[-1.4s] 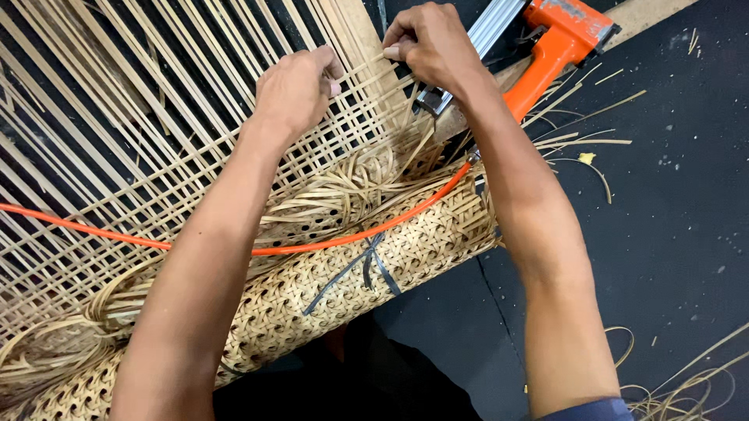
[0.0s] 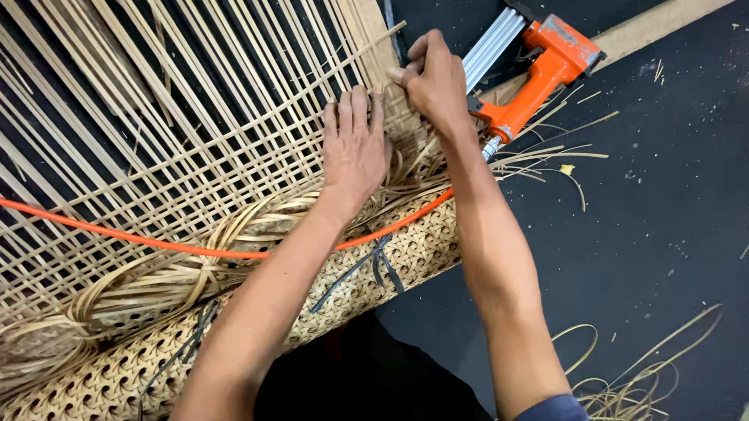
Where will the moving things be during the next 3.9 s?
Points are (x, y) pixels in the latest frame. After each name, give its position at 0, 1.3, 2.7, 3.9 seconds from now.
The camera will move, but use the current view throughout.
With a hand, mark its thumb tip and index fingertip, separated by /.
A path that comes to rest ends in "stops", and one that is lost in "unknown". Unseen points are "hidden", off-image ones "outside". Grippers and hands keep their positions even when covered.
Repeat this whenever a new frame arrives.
left hand: (389, 137)/(378, 87) (394, 132)/(373, 87) (372, 76)/(370, 86) (392, 97)/(386, 85)
right hand: (394, 69)/(412, 59) (398, 68)/(409, 59) (415, 69)/(424, 57) (421, 82)/(427, 60)

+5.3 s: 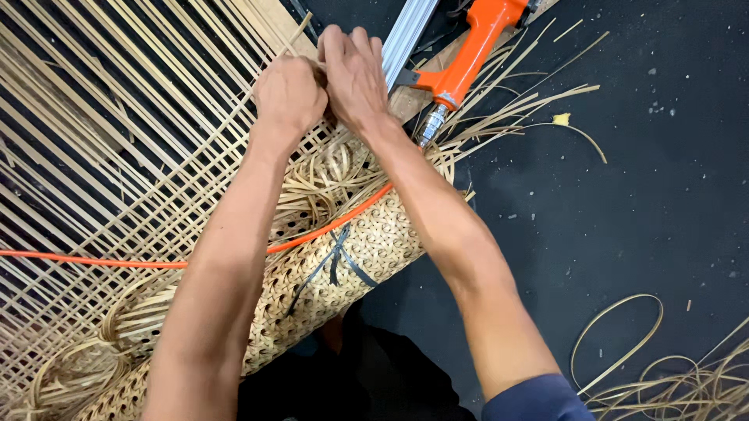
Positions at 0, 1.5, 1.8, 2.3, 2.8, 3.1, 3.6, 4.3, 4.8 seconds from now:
left hand: (302, 82)/(308, 97) (286, 97)/(297, 95) (284, 93)/(299, 93) (278, 93)/(293, 91) (283, 80)/(288, 71) (295, 95)/(284, 75) (260, 70)/(283, 85) (267, 100)/(292, 89) (290, 69)/(301, 60)
right hand: (330, 61)/(327, 62) (335, 82)/(302, 76) (331, 78)/(300, 76) (326, 72)/(300, 75) (317, 69)/(311, 75) (324, 43)/(332, 48) (314, 53)/(307, 51) (319, 61)/(324, 49) (349, 80)/(331, 59)

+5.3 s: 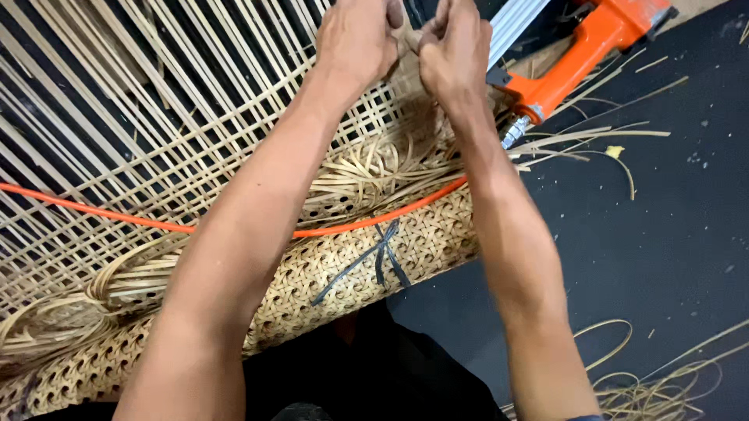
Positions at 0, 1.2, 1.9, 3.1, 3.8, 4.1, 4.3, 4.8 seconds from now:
orange pneumatic staple gun: (576, 54) (576, 54) (594, 37) (458, 66) (458, 66) (458, 71) (457, 74) (458, 84)
orange air hose: (298, 234) (298, 234) (308, 269) (284, 365) (284, 363) (284, 365) (274, 373) (266, 385)
left hand: (371, 46)/(393, 29) (379, 53)/(392, 29) (377, 47)/(394, 30) (364, 51)/(387, 34) (369, 49)/(387, 21) (371, 48)/outside (375, 45)/(386, 15) (376, 41)/(392, 24)
right hand: (439, 42)/(444, 32) (426, 35)/(446, 15) (572, 60)/(591, 58) (470, 50)/(448, 118) (466, 52)/(440, 117) (467, 56)/(436, 115) (470, 52)/(438, 118) (482, 58)/(439, 83)

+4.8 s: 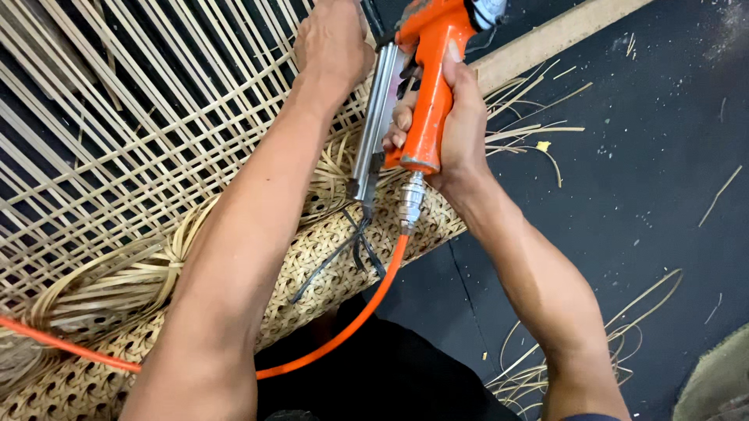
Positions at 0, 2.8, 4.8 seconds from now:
orange pneumatic staple gun: (427, 82) (490, 37) (490, 37)
orange air hose: (269, 373) (66, 256) (66, 256)
thin rattan weaving strip: (187, 120) (133, 144) (16, 207)
left hand: (342, 47)/(357, 32) (276, 58)/(285, 51) outside
right hand: (450, 57)/(413, 79) outside/(361, 1) unknown

